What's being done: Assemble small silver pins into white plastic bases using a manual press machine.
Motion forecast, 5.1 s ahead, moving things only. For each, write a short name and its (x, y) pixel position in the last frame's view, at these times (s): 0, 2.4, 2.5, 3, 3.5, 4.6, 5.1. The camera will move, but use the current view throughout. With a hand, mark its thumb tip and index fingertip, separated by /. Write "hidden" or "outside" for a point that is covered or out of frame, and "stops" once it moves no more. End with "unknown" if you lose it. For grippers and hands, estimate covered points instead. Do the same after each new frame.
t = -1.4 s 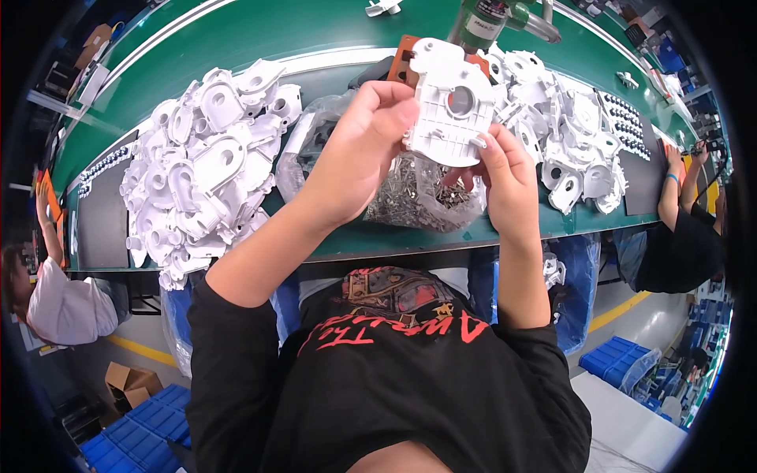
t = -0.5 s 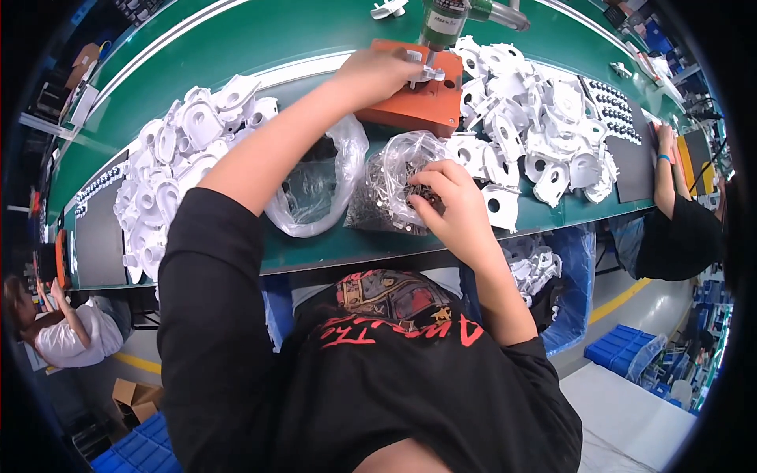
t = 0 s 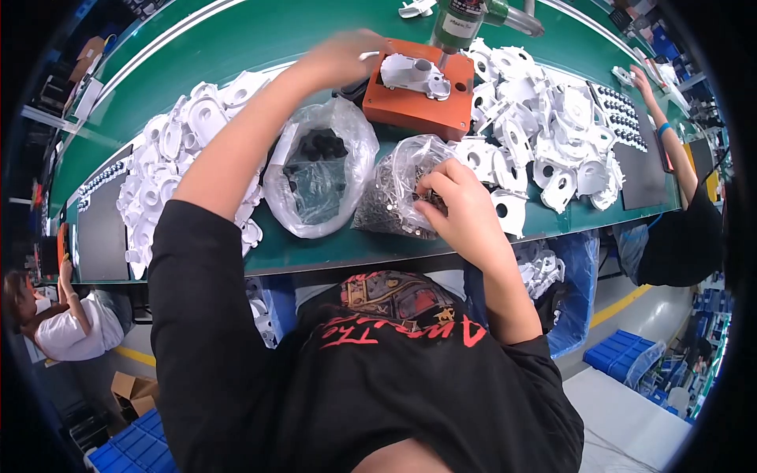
small black round cap: hidden hidden hidden hidden (352, 93) (433, 79) (440, 78)
small silver pin: hidden (447, 180) (445, 180) (444, 182) hidden (443, 182) (443, 72)
left hand: (378, 54)/(385, 49) (336, 158)/(331, 146) (334, 156)/(327, 146) (334, 114)/(323, 110) (348, 86)/(345, 86) (429, 72)/(426, 63) (423, 123)/(423, 85)
right hand: (424, 202)/(426, 187) (450, 188)/(450, 179) stops

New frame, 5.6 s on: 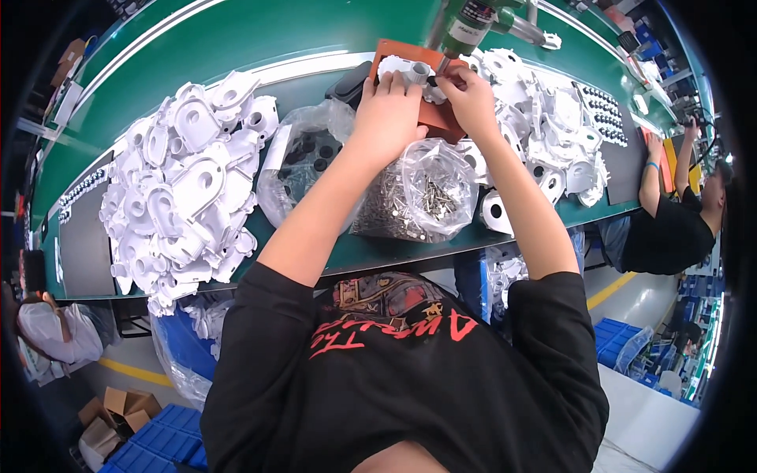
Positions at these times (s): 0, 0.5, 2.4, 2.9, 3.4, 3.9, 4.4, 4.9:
white plastic base assembly: (410, 77) (408, 74) (436, 83) (381, 66) (261, 57) stops
white plastic base housing: hidden hidden hidden hidden (206, 182) (214, 174) (186, 128) (351, 138)
white ribbed plastic cover: (494, 213) (494, 213) (494, 213) (494, 213) (497, 205) (526, 195) (506, 188) (383, 202)
left hand: (418, 125)/(410, 84) (418, 125)/(415, 85) (417, 78)/(404, 55) (368, 32)/(362, 28) (264, 111)/(253, 91) (220, 192)/(203, 146) (184, 138)/(177, 111) (326, 147)/(329, 121)
right hand: (438, 79)/(444, 72) (448, 97)/(443, 79) unknown

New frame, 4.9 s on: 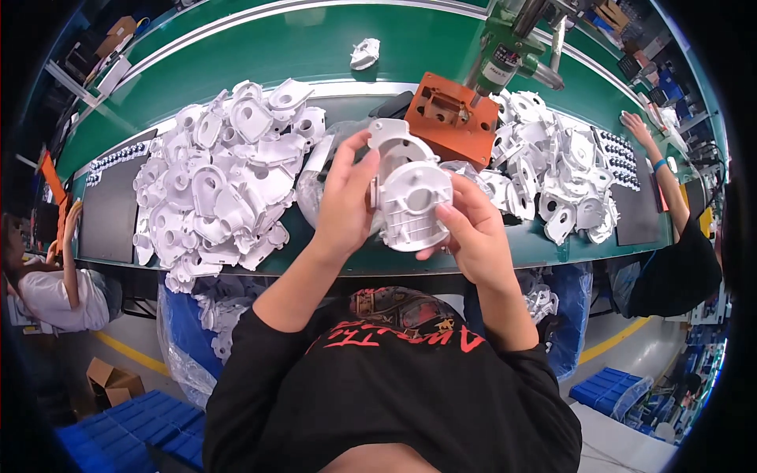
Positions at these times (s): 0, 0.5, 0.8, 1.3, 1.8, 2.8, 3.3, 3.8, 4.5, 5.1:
white plastic base housing: (396, 148) (418, 152) (427, 155) (419, 164) (437, 97) (449, 111) stops
white ribbed plastic cover: (415, 206) (446, 193) (446, 192) (440, 192) (437, 97) (449, 111) stops
small silver pin: hidden hidden hidden hidden hidden hidden hidden (453, 195) (497, 199) (501, 159)
left hand: (374, 152)/(378, 133) (396, 180)/(405, 155) (402, 185)/(415, 165) (414, 205)/(410, 184) (421, 102)/(422, 95) (377, 131)/(381, 124) (347, 178)/(351, 168) (369, 127)/(363, 122) (460, 99)/(456, 97) (453, 106)/(448, 92)
right hand: (442, 205)/(432, 168) (468, 195)/(468, 152) (472, 192)/(464, 149) (459, 204)/(454, 185) (442, 215)/(444, 203) (444, 215)/(443, 201) (448, 207)/(450, 201) (463, 201)/(460, 194) (501, 202)/(507, 197) (505, 162)/(508, 159)

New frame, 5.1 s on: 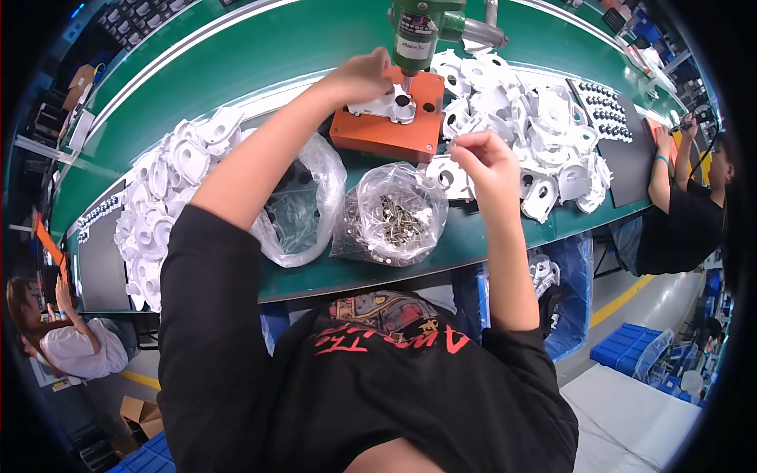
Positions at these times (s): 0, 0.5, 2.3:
white plastic base housing: (383, 104) (382, 98) (402, 98)
white ribbed plastic cover: (383, 104) (382, 98) (402, 98)
small silver pin: (451, 144) (409, 92) hidden
metal press lever: (492, 12) (492, 12) (575, 4)
left hand: (391, 92)/(385, 78) (398, 150)/(389, 104) (414, 152)/(416, 108)
right hand: (455, 147)/(458, 142) (413, 91)/(418, 86) unknown

